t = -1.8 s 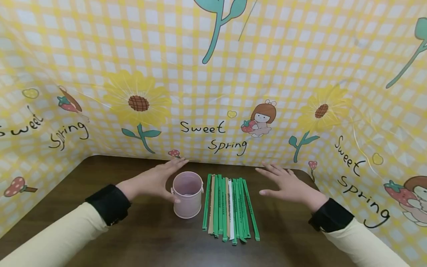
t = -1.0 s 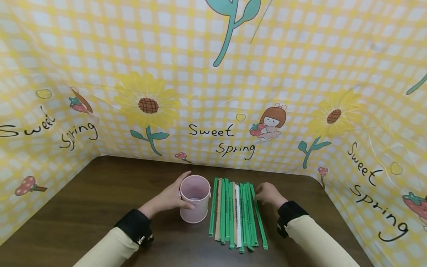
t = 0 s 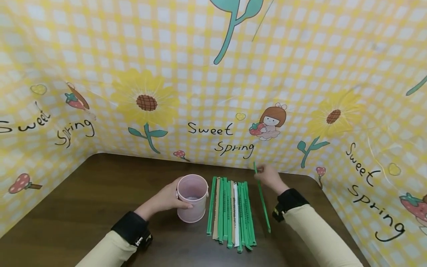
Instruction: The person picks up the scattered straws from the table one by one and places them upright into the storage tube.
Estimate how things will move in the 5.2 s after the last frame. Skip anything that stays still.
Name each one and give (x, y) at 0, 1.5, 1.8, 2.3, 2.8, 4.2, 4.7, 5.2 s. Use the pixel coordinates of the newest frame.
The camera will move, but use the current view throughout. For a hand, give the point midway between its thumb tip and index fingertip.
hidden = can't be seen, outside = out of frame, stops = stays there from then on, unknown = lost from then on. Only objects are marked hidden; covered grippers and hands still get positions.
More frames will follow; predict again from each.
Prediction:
green wrapped straw: (262, 197) (210, 172) (206, 175) stops
green wrapped straw: (251, 214) (251, 214) (251, 213) (251, 213) (251, 213) (250, 160) (215, 167) (207, 178)
right hand: (249, 171) (210, 155) (205, 162) (208, 165) (241, 186) (248, 144) (215, 154) (206, 169)

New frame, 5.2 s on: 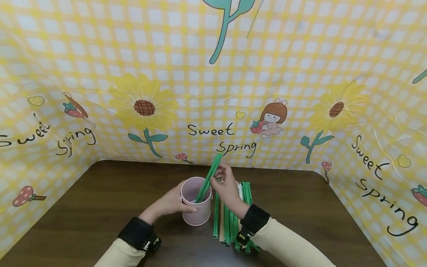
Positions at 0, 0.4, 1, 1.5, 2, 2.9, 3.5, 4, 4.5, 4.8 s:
green wrapped straw: (254, 214) (254, 214) (254, 214) (256, 214) (260, 213) (222, 159) (212, 178) (209, 179) stops
right hand: (208, 171) (217, 174) (244, 191) (244, 191) (247, 188) (226, 142) (210, 165) (205, 170) (217, 160) (235, 180)

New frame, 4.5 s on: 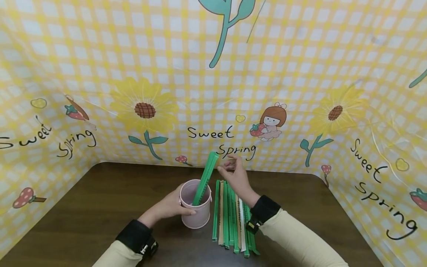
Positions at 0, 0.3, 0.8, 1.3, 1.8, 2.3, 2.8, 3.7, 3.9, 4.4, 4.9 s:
green wrapped straw: (252, 226) (252, 226) (252, 219) (253, 221) (253, 221) (254, 203) (228, 158) (209, 180) (206, 181) stops
right hand: (216, 162) (234, 182) (243, 196) (240, 198) (241, 196) (244, 176) (233, 138) (207, 167) (205, 168) (203, 172) (227, 178)

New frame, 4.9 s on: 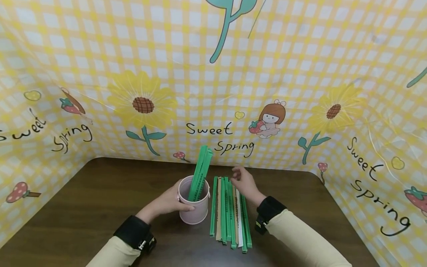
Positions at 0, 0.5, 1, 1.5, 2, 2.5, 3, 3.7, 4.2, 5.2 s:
green wrapped straw: (246, 216) (246, 216) (245, 214) (253, 211) (234, 147) (210, 169) (203, 176) stops
right hand: (225, 174) (236, 191) (233, 194) (237, 187) (236, 133) (208, 156) (201, 168) (217, 173) (233, 193) (234, 193)

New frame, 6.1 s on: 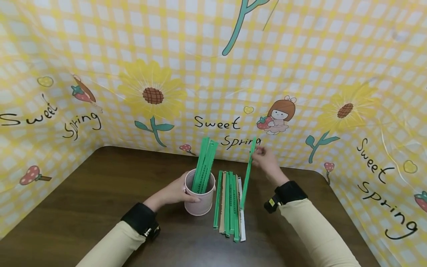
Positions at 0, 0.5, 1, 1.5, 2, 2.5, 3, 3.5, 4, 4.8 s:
green wrapped straw: (248, 174) (228, 141) (219, 158) (213, 168) (211, 169) stops
white wrapped straw: (242, 213) (242, 213) (242, 213) (242, 213) (242, 213) (242, 213) (243, 209) (246, 209) (250, 209) (244, 173)
right hand: (247, 150) (234, 126) (217, 144) (210, 157) (207, 160) (228, 170) (235, 186) (234, 186) (238, 185) (238, 147)

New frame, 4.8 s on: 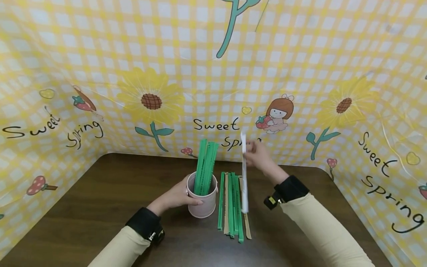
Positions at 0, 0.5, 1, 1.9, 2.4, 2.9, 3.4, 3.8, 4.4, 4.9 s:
white wrapped straw: (244, 174) (221, 158) (214, 169) stops
brown paper-wrapped straw: (246, 214) (246, 214) (246, 214) (246, 207) (248, 208) (250, 207) (233, 149) (218, 164) (215, 171) (214, 171)
right hand: (238, 148) (221, 139) (211, 158) (236, 185) (236, 187) (238, 182) (234, 133) (216, 146) (210, 163) (230, 180)

